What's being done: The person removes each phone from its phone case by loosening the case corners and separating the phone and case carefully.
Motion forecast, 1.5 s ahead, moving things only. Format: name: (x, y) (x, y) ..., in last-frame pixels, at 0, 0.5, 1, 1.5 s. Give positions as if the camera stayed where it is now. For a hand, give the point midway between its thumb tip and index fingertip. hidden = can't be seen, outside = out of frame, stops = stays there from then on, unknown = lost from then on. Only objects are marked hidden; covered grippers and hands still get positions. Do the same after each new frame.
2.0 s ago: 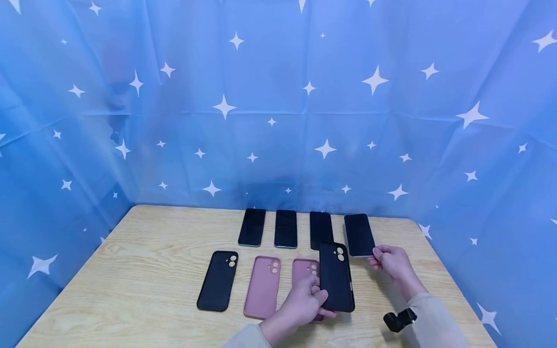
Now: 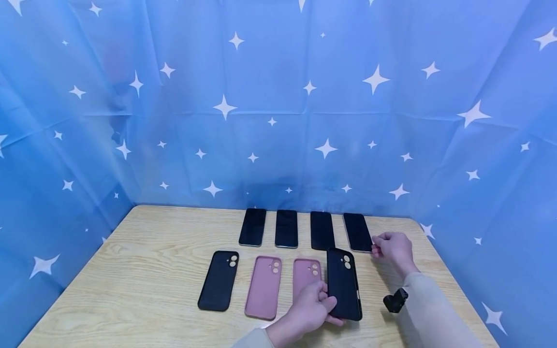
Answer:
black phone case: (344, 284) (347, 291) (350, 293) (351, 293)
left hand: (343, 300) (351, 304) (353, 309) (353, 317)
right hand: (381, 243) (375, 241) (369, 243) (366, 244)

